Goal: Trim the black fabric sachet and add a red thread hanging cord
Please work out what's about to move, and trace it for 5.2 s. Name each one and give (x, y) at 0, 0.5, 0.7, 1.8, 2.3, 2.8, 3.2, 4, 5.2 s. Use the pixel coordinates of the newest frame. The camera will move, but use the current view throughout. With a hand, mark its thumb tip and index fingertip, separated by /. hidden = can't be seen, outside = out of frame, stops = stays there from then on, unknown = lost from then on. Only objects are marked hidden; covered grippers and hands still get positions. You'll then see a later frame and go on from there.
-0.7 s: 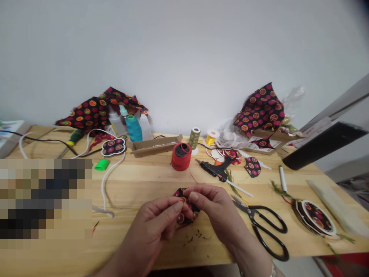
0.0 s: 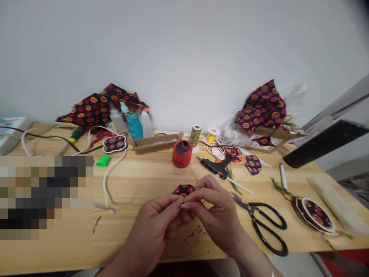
red thread cord bundle: (183, 202) (186, 200) (185, 199) (188, 206) (188, 205) (191, 205) (190, 200) (192, 203) (193, 215)
left hand: (187, 199)/(191, 210) (185, 196)/(188, 208) (186, 197)/(189, 207) (189, 205)/(189, 224) (187, 200)/(192, 222) (191, 204)/(195, 220) (191, 203)/(191, 219) (191, 204)/(192, 221) (194, 212)/(196, 225)
right hand: (185, 201)/(183, 205) (191, 195)/(188, 193) (187, 201)/(188, 196) (188, 207)/(186, 203) (189, 200)/(191, 207) (190, 196)/(192, 204) (194, 192)/(188, 193) (200, 189)/(201, 193) (197, 223)/(192, 232)

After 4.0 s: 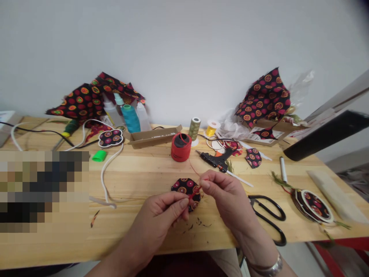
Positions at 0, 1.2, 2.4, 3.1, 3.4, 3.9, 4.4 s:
black-handled scissors: (258, 209) (258, 209) (258, 209) (258, 209) (257, 207) (258, 210) (225, 226)
red thread cord bundle: (191, 197) (192, 209) (177, 222) (181, 222) (176, 216) stops
left hand: (190, 198)/(191, 215) (194, 205)/(195, 219) (187, 192)/(188, 200) (183, 191)/(184, 197) (184, 192)/(185, 201) (182, 193)/(185, 201) (183, 195)/(187, 204)
right hand: (199, 182)/(201, 187) (196, 216)/(191, 226) outside (226, 228)/(217, 226) (264, 215)/(255, 203) (266, 218)/(259, 205) (223, 249)/(227, 245)

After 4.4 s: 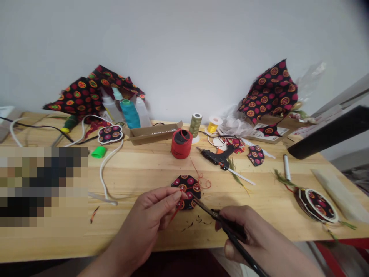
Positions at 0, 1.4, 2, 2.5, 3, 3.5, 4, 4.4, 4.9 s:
black-handled scissors: (226, 226) (220, 225) (221, 229) (252, 211) (260, 204) (264, 209) stops
red thread cord bundle: (173, 215) (182, 198) (171, 201) (159, 205) (177, 192) (189, 204) (182, 198) (186, 202) (189, 200)
left hand: (183, 192)/(187, 202) (190, 199)/(198, 200) (190, 204)/(199, 206) (159, 183)/(162, 178) (181, 193)/(185, 196) (191, 208)/(200, 205) unknown
right hand: (223, 248)/(228, 244) (215, 239)/(211, 249) (213, 246)/(209, 242) (254, 215)/(258, 216) (256, 198)/(255, 200) (190, 196)/(188, 198) (178, 253)/(178, 266) (188, 201)/(187, 202) (188, 202)/(186, 189)

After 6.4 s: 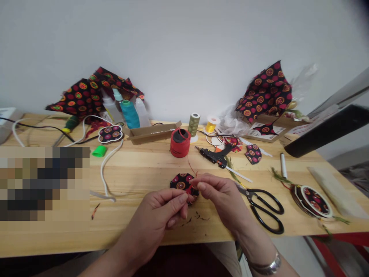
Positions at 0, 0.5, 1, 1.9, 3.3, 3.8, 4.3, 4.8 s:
red thread cord bundle: (191, 189) (193, 191) (222, 183) (189, 210) (174, 220) (168, 227) (171, 243) (172, 242)
left hand: (189, 194)/(193, 205) (191, 197)/(196, 207) (186, 196)/(194, 197) (191, 201)/(195, 216) (183, 185)/(188, 191) (181, 186)/(186, 193) (188, 193)/(191, 209) (183, 183)/(193, 204)
right hand: (196, 184)/(190, 184) (192, 190)/(195, 194) (251, 167)/(251, 170) (194, 221)/(190, 233) outside (193, 240)/(189, 242) (190, 205)/(182, 187) (191, 200)/(179, 197)

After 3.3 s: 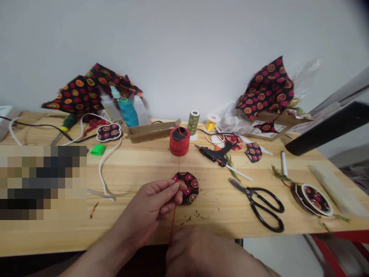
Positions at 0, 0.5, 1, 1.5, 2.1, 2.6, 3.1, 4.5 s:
black-handled scissors: (257, 199) (257, 199) (257, 199) (257, 199) (257, 199) (257, 199) (257, 199) (224, 225)
red thread cord bundle: (173, 219) (167, 227) (170, 242) (171, 242) (169, 235) (164, 239) (160, 235) (159, 237)
left hand: (183, 184)/(187, 190) (181, 185)/(185, 192) (187, 192)/(190, 208) (182, 182)/(193, 203) (186, 194)/(194, 193) (189, 196)/(188, 210) (181, 188)/(181, 194) (180, 194)/(184, 189)
right hand: outside (192, 239)/(188, 241) (189, 205)/(181, 186) (190, 199)/(178, 197) (192, 193)/(187, 199) (193, 192)/(187, 196) (265, 193)/(271, 202) (221, 248)/(221, 233)

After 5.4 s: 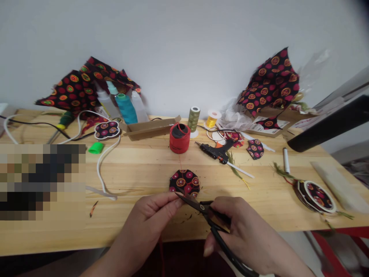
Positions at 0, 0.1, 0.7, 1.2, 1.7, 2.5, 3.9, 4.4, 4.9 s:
black-handled scissors: (216, 223) (216, 224) (217, 223) (218, 233) (241, 202) (253, 198) stops
red thread cord bundle: (161, 245) (161, 245) (162, 247) (162, 239) (161, 227) (162, 244) (183, 189) (185, 187) (187, 192)
left hand: (184, 200)/(194, 191) (185, 200)/(194, 191) (185, 196)/(196, 190) (182, 190)/(189, 189) (169, 183)/(169, 186) (176, 190)/(174, 197) (185, 184)/(189, 193) (188, 185)/(186, 209) (189, 186)/(187, 211)
right hand: (218, 237)/(211, 245) (218, 237)/(210, 247) (217, 238)/(212, 252) (208, 256)/(228, 249) (236, 206)/(247, 209) (203, 200)/(201, 203) (186, 185)/(186, 193) (184, 191)/(180, 179) (187, 193)/(183, 187)

